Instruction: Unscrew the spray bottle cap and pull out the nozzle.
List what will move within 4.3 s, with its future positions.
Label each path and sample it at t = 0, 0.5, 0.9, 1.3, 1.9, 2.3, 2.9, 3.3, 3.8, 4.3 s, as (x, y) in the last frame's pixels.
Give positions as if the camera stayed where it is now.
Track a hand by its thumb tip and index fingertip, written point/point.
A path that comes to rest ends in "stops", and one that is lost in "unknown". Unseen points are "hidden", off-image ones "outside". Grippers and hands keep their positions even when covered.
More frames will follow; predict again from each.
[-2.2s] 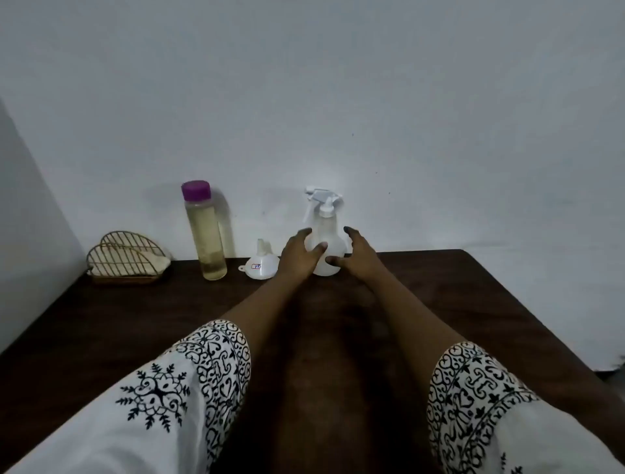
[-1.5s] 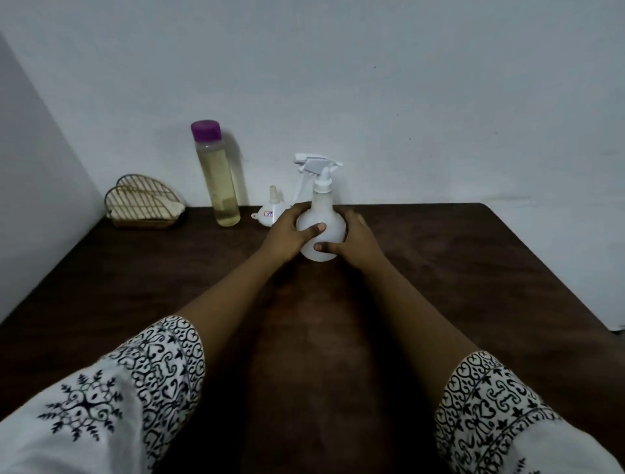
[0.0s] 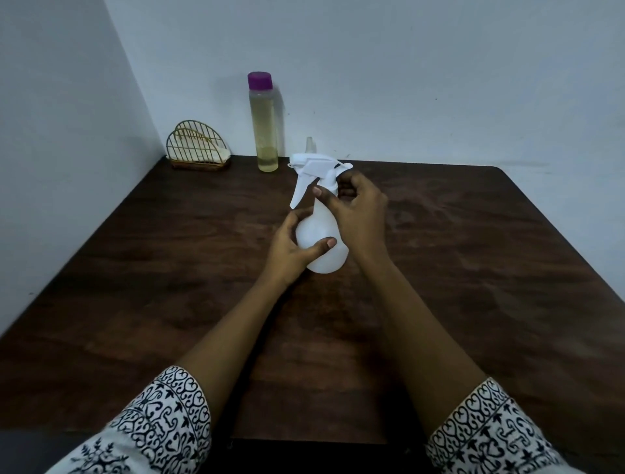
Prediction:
white trigger nozzle with tube: (320, 170) (333, 173) (332, 175) (331, 175) (330, 174) (330, 174) (329, 173) (328, 173) (327, 142) (363, 19)
right hand: (313, 186)/(329, 182) (329, 193)/(321, 178) (318, 193)/(327, 182) (307, 197)/(336, 182) (306, 195)/(329, 178) (308, 194)/(335, 177) (309, 190)/(332, 180) (306, 196)/(333, 177) (316, 167)/(320, 146) (341, 53)/(355, 37)

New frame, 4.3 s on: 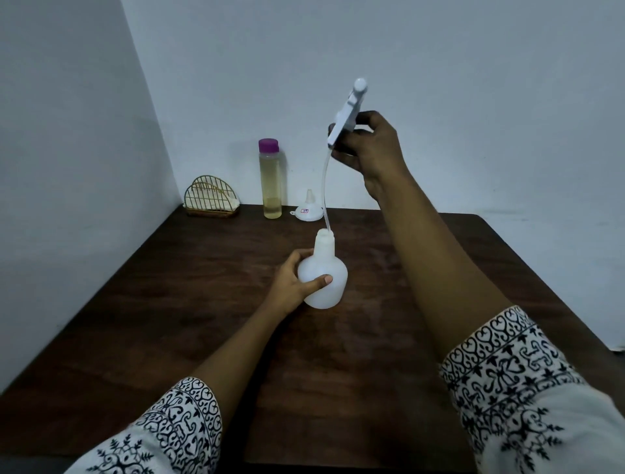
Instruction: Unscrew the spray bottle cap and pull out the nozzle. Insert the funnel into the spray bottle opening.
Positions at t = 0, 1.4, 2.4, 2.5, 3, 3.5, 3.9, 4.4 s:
translucent white spray bottle body: (323, 274) (322, 272) (321, 272) (319, 270) (314, 260) (314, 260) (315, 263) (319, 286)
white trigger nozzle with tube: (347, 115) (384, 203) (372, 280) (365, 276) stops
white plastic funnel: (309, 209) (309, 209) (309, 209) (309, 209) (309, 209) (304, 213) (314, 232) (327, 225)
left hand: (332, 275)/(316, 251) (330, 274)/(315, 250) (328, 272)/(313, 248) (327, 271)/(311, 247) (321, 262)/(305, 236) (321, 262)/(306, 236) (325, 263)/(306, 239) (304, 257)/(285, 233)
right hand: (332, 135)/(342, 124) (377, 227)/(391, 224) (361, 260)/(388, 264) (353, 243)/(376, 240) (305, 220)/(319, 207) (299, 222)/(309, 204) (312, 231)/(319, 220) (326, 222)/(337, 216)

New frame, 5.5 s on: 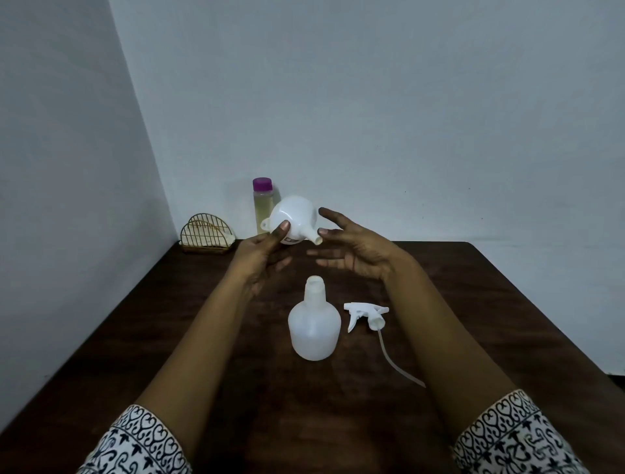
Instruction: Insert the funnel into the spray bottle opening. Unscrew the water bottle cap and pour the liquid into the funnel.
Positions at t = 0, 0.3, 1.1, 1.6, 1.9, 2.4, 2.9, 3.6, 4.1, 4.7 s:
white plastic funnel: (295, 218) (303, 224) (313, 252) (313, 262) stops
tall clear water bottle: (264, 207) (264, 207) (264, 207) (264, 207) (264, 207) (264, 207) (264, 207) (250, 240) (233, 306) (242, 360)
purple screw cap: (262, 184) (262, 184) (262, 184) (262, 184) (262, 184) (262, 184) (262, 184) (248, 201) (228, 253) (239, 295)
left hand: (288, 223)/(292, 233) (284, 211)/(298, 221) (308, 272)/(300, 237) (303, 279)/(301, 247) (294, 263)/(285, 241) (216, 299)/(208, 285) (230, 279)/(220, 266) (221, 280)/(216, 268) (228, 314)/(223, 290) (267, 330)/(251, 301)
right hand: (315, 233)/(313, 212) (312, 244)/(317, 209) (322, 262)/(328, 234) (320, 281)/(328, 247) (325, 268)/(345, 230) (227, 310)/(234, 292) (244, 244)/(279, 231) (240, 266)/(264, 252) (226, 337)/(246, 312) (270, 349)/(279, 315)

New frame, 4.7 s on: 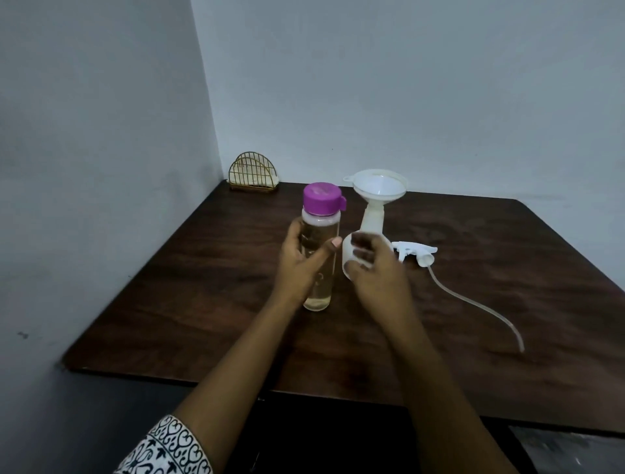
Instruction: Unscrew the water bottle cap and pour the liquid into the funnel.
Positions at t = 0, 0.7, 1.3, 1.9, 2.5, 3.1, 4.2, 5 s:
tall clear water bottle: (319, 261) (322, 256) (322, 259) (322, 259) (322, 259) (321, 259) (330, 250) (386, 254)
purple screw cap: (322, 198) (326, 194) (326, 197) (324, 198) (327, 198) (325, 196) (352, 176) (467, 275)
left hand: (337, 241)/(323, 215) (346, 240)/(329, 214) (344, 241)/(329, 219) (344, 240)/(327, 220) (344, 239)/(323, 219) (344, 239)/(326, 218) (356, 239)/(337, 216) (405, 257)/(389, 237)
right hand: (341, 257)/(348, 230) (298, 213)/(304, 182) (323, 211)/(305, 181) (301, 168)/(319, 167) (295, 196)/(339, 188) (295, 205)/(333, 193) (352, 204)/(326, 169) (454, 293)/(460, 263)

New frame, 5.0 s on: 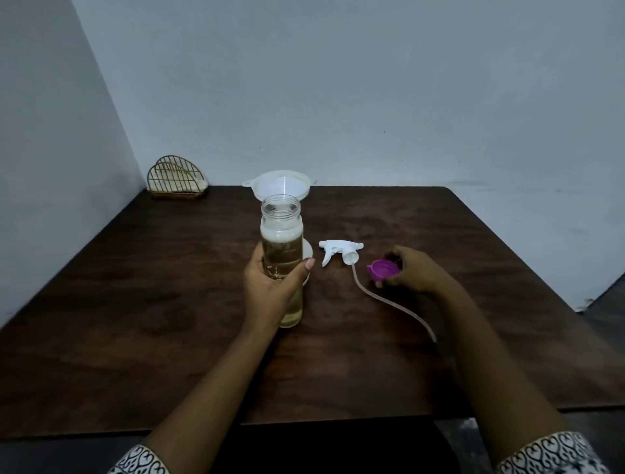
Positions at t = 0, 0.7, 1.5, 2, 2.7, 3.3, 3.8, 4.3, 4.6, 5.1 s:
tall clear water bottle: (283, 262) (283, 260) (284, 261) (297, 257) (354, 184) (359, 175) (362, 174) (364, 170) stops
left hand: (311, 261)/(292, 242) (295, 288)/(263, 238) (259, 170)/(259, 180) (252, 180)/(252, 184) (256, 184)/(256, 183) stops
right hand: (375, 288)/(382, 257) (254, 261)/(279, 219) (253, 261)/(280, 230) (270, 253)/(296, 226) (329, 191)/(346, 162) (334, 190)/(331, 150) (338, 186)/(329, 147) (341, 182)/(329, 147) stops

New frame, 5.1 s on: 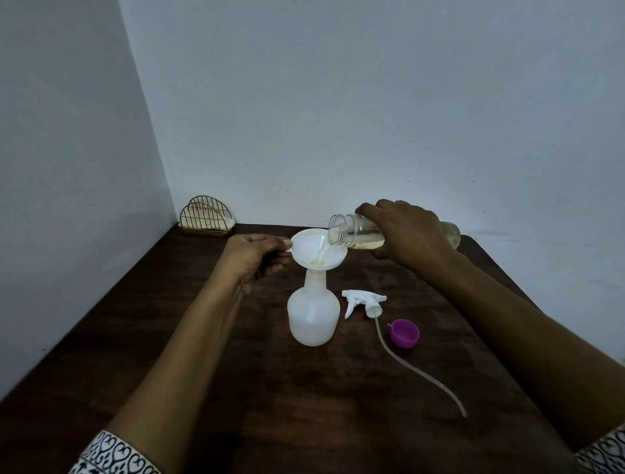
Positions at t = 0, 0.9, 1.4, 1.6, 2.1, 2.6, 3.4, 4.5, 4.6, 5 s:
tall clear water bottle: (394, 233) (396, 229) (395, 226) (395, 226) (396, 225) (396, 224) (397, 219) (393, 241) (398, 247) (405, 258)
right hand: (370, 242)/(359, 210) (373, 237)/(358, 205) (373, 235)/(358, 203) (372, 236)/(357, 202) (373, 237)/(357, 201) (376, 232)/(357, 198) (379, 228)/(357, 196) (370, 254)/(366, 218) (373, 256)/(371, 222) (383, 262)/(387, 226)

